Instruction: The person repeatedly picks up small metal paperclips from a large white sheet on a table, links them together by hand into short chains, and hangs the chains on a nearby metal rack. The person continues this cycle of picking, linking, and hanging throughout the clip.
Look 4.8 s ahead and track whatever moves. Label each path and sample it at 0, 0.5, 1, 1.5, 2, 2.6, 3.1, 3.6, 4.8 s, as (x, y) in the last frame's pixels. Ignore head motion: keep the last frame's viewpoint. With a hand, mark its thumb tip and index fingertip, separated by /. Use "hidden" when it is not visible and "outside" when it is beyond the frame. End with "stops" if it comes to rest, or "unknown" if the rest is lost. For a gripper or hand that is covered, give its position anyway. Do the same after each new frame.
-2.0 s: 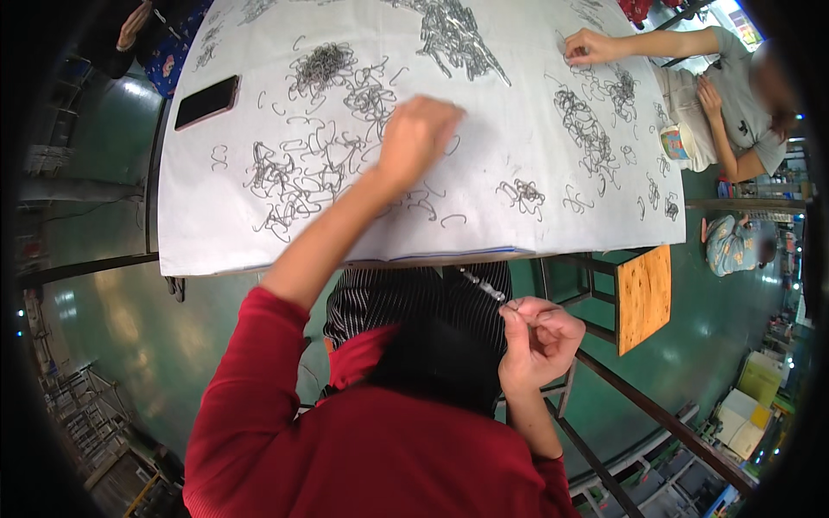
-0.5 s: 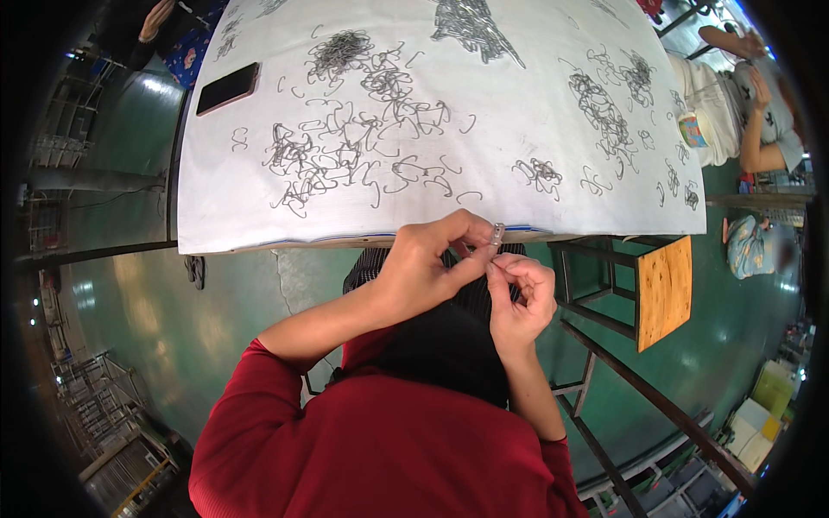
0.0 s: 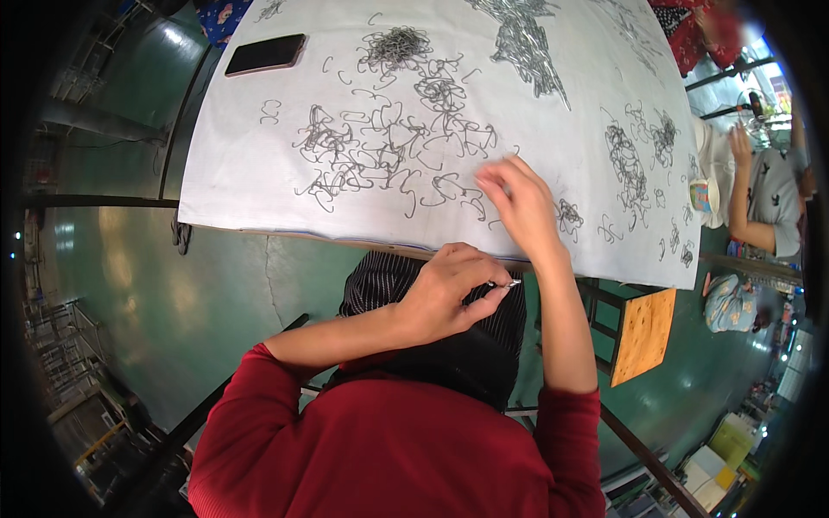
chain of metal clips and hooks: (509, 284) (515, 282) (509, 279) (515, 272) (519, 276) (539, 283) (607, 413) outside outside
left hand: (500, 292)/(504, 282) (503, 288)/(502, 281) (502, 292)/(500, 286) (508, 291)/(507, 284) (515, 292)/(514, 284) (553, 306)/(557, 298) (594, 288)/(620, 283) (579, 252)/(594, 263) (579, 247)/(585, 256)
right hand: (483, 181)/(487, 176) (478, 161)/(481, 159) (475, 131)/(477, 128) (486, 150)/(489, 146) (513, 172)/(513, 169) (589, 311)/(615, 306) unknown

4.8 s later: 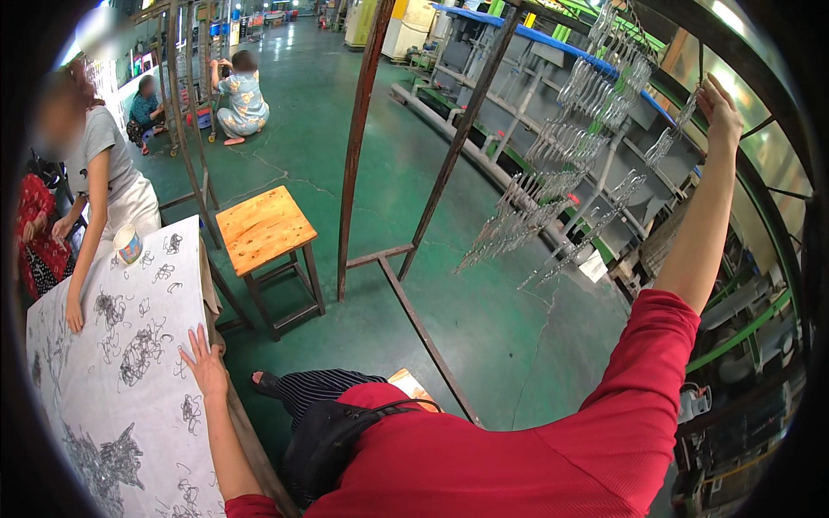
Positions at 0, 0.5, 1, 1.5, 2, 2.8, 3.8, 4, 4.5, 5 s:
left hand: (214, 363)/(216, 355) (217, 364)/(219, 350) (224, 369)/(222, 366) outside outside outside outside outside outside (160, 493)/(148, 489)
right hand: (707, 79)/(706, 74) (708, 87)/(716, 87) (360, 104)/(374, 68) (193, 499)/(192, 497) (198, 510)/(196, 508) (190, 452)/(183, 451) outside outside/(196, 517) outside/(208, 516) (128, 414)/(132, 416)

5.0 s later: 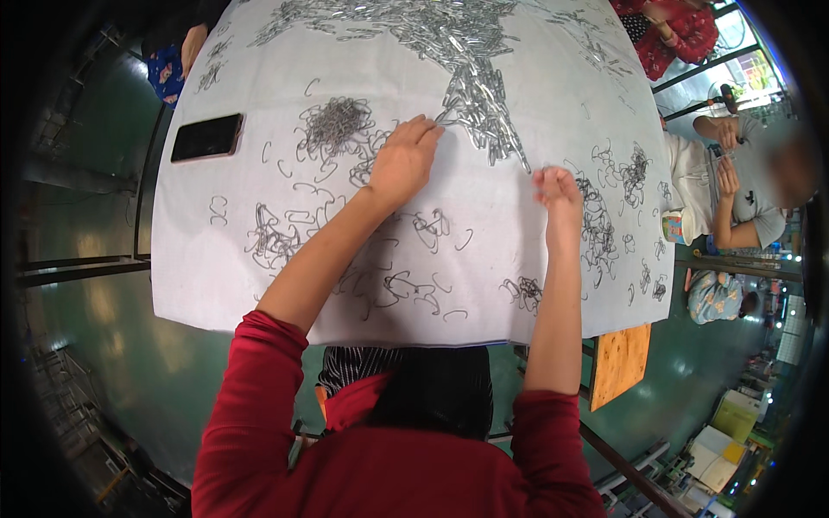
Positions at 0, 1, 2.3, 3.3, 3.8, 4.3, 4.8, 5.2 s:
left hand: (432, 147)/(441, 128) (500, 212)/(509, 202) (266, 63)/(271, 67) (380, 262)/(394, 297) (393, 281)/(413, 307) (394, 277)/(416, 304) (406, 285)/(430, 309) (407, 284)/(431, 308)
right hand: (545, 169)/(539, 170) (550, 250)/(543, 251) (524, 288)/(521, 291) (425, 302)/(428, 297) (439, 308)/(442, 307) (433, 313)/(440, 315) (445, 310)/(450, 305) (448, 308)/(448, 304)

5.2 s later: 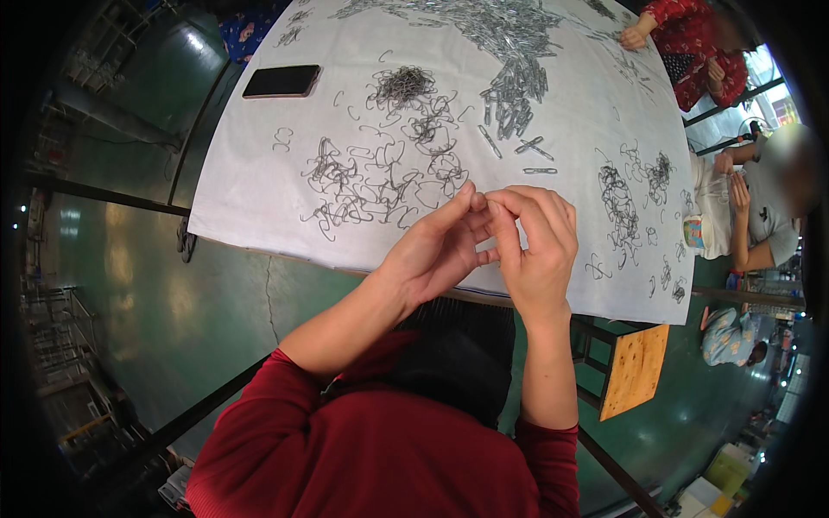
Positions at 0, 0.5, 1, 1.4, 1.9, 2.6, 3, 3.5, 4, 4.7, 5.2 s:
left hand: (464, 180)/(482, 205) (452, 180)/(470, 201) (426, 169)/(415, 194) (446, 178)/(447, 205) (452, 194)/(461, 219) (450, 190)/(459, 210) (454, 192)/(454, 212) (457, 196)/(466, 225) (451, 198)/(461, 229) (422, 185)/(432, 198) (520, 167)/(521, 157)
right hand: (497, 205)/(498, 199) (489, 207)/(492, 205) (520, 323)/(526, 324) (523, 274)/(527, 264) (487, 224)/(488, 212) (489, 279)/(494, 273) (511, 325)/(523, 317) (490, 227)/(490, 218) (480, 229)/(485, 221) (475, 289)/(486, 287) (481, 236)/(483, 225)

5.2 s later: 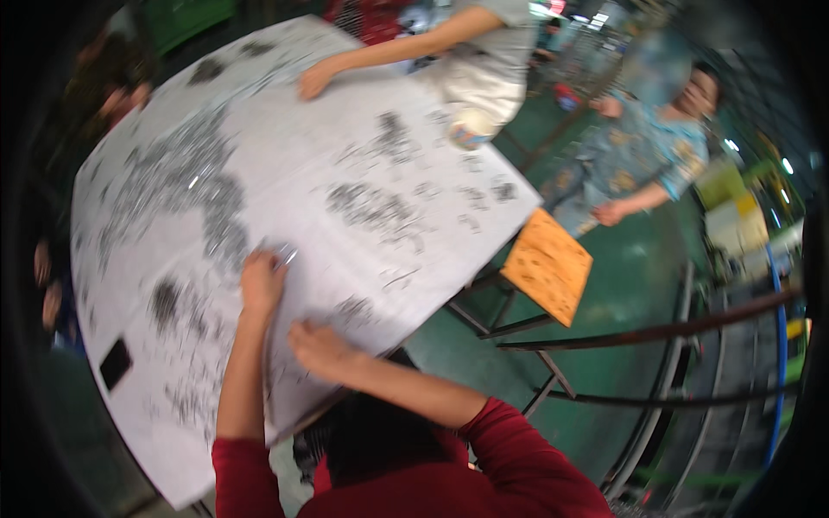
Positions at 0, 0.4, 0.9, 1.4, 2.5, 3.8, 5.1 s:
second chain of metal clips and hooks: (285, 255) (288, 292) (300, 327) (332, 317) (236, 340) (183, 372) (191, 354)
flat silver metal clip: (269, 252) (269, 252) (269, 252) (269, 252) (201, 325) (183, 373) hidden
flat silver metal clip: (242, 284) (242, 284) (242, 284) (242, 284) (242, 284) hidden (157, 312)
left hand: (286, 267)/(280, 260) (287, 299)/(284, 292) (302, 338)/(295, 325) (295, 305)/(287, 294) (224, 336)/(218, 336) (199, 381)/(190, 378) (163, 323)/(161, 319)
right hand: (309, 346)/(302, 337) (316, 338)/(318, 334) (314, 323)/(312, 318) (342, 297)/(339, 297) (245, 340)/(247, 337) (170, 372)/(171, 351) (203, 343)/(205, 327)

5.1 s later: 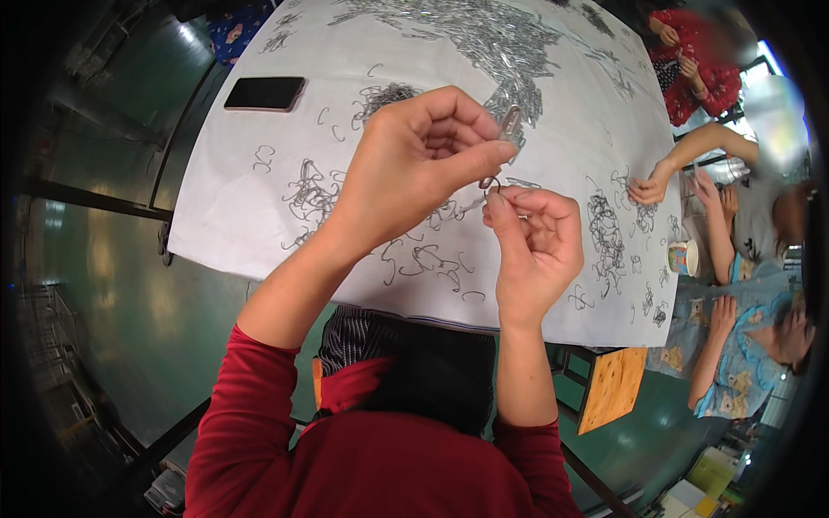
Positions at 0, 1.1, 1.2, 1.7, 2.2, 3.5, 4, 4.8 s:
second chain of metal clips and hooks: (477, 201) (220, 144) (241, 167) (535, 214) (611, 388) (493, 365) hidden hidden
flat silver metal clip: (505, 136) (202, 102) (224, 107) (525, 212) hidden hidden hidden hidden
flat silver metal clip: (525, 183) (525, 183) (525, 183) (525, 183) (525, 183) (487, 354) hidden hidden
left hand: (507, 154)/(492, 144) (217, 123)/(209, 116) (241, 128)/(230, 123) (508, 224)/(496, 211) (510, 173)/(511, 168) (480, 360)/(480, 353) (471, 349)/(472, 342) (470, 339)/(470, 335)
right hand: (492, 203)/(518, 198) (337, 129)/(344, 129) (333, 116)/(343, 109) (585, 210)/(628, 184) (649, 401)/(681, 397) (525, 324)/(534, 315) (358, 152)/(366, 147) (461, 239)/(480, 222)

